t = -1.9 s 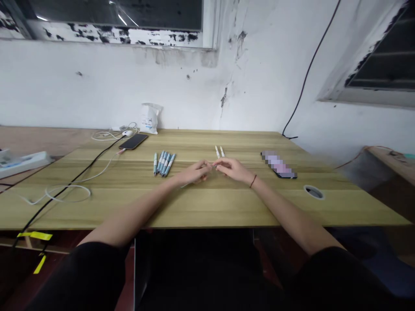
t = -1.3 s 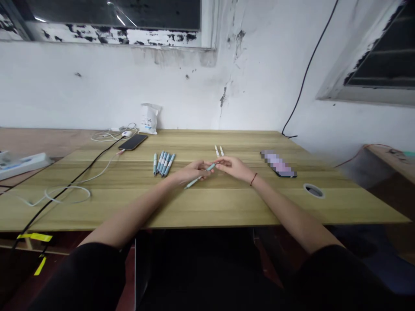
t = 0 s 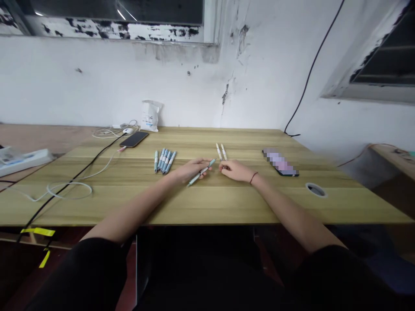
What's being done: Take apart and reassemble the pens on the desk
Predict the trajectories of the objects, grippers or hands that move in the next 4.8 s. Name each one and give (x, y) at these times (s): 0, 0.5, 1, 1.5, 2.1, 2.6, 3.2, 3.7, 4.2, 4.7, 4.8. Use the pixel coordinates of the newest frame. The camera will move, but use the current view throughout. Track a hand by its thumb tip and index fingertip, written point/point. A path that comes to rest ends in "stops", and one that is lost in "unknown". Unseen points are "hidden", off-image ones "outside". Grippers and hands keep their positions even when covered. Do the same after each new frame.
right hand: (222, 170)/(220, 172) (222, 170)/(219, 172) (222, 171)/(220, 173) (222, 170)/(219, 172) (226, 157)/(225, 156) (226, 159)/(225, 156) (223, 159)/(221, 158) (222, 158)/(223, 161) (223, 161)/(222, 158) stops

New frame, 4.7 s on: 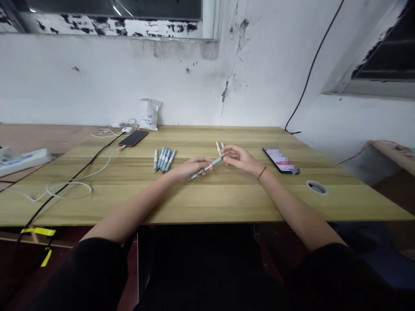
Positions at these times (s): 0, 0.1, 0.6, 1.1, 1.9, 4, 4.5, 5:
mint green and white pen: (207, 168) (207, 168) (208, 169) (208, 168) (210, 163) (232, 151) (228, 150) (223, 148)
right hand: (224, 160)/(222, 155) (224, 160)/(222, 157) (223, 160)/(221, 161) (223, 158)/(222, 161) (226, 155)/(224, 153) (231, 156)/(234, 162) (229, 158)/(231, 161) (228, 156)/(228, 159)

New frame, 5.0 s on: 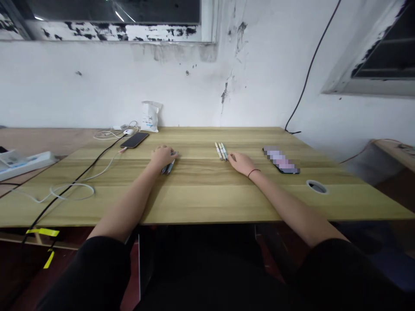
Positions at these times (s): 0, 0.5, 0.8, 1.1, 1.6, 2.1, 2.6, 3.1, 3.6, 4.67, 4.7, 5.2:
light blue and white pen: (172, 163) (192, 150) (203, 149) (209, 156) (213, 156) (210, 158) (210, 165) (208, 165) (208, 167) (196, 175) stops
left hand: (181, 155)/(175, 154) (189, 139)/(189, 140) (196, 143)/(194, 135) (200, 155)/(202, 152) (201, 156)/(203, 156) (209, 163)/(210, 159) (212, 164)/(217, 161) (216, 168)/(217, 163) (214, 164)/(214, 169) (215, 166)/(216, 165) (215, 166)/(216, 165) (215, 161)/(216, 162)
right hand: (228, 156)/(229, 160) (219, 158)/(218, 161) (214, 160)/(211, 165) (222, 163)/(219, 162) (229, 157)/(224, 159) (221, 157)/(219, 164) (219, 162)/(217, 158) (218, 163)/(216, 160) (217, 165)/(216, 163) (218, 162)/(219, 162) stops

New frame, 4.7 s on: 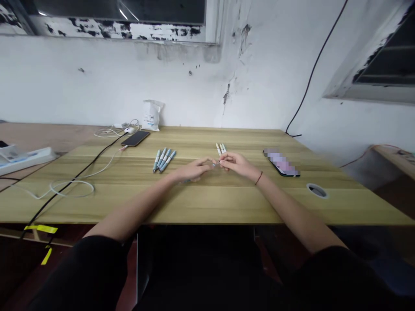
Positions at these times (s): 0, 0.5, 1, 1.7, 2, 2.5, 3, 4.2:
light blue and white pen: (197, 175) (196, 177) (201, 175) (205, 172) (204, 172) (205, 169) stops
right hand: (220, 162)/(221, 162) (221, 161)/(219, 162) (219, 164)/(218, 164) (221, 161)/(219, 161) (222, 161)/(222, 159) (224, 156)/(225, 154) (224, 158)/(222, 155) (222, 158)/(222, 157)

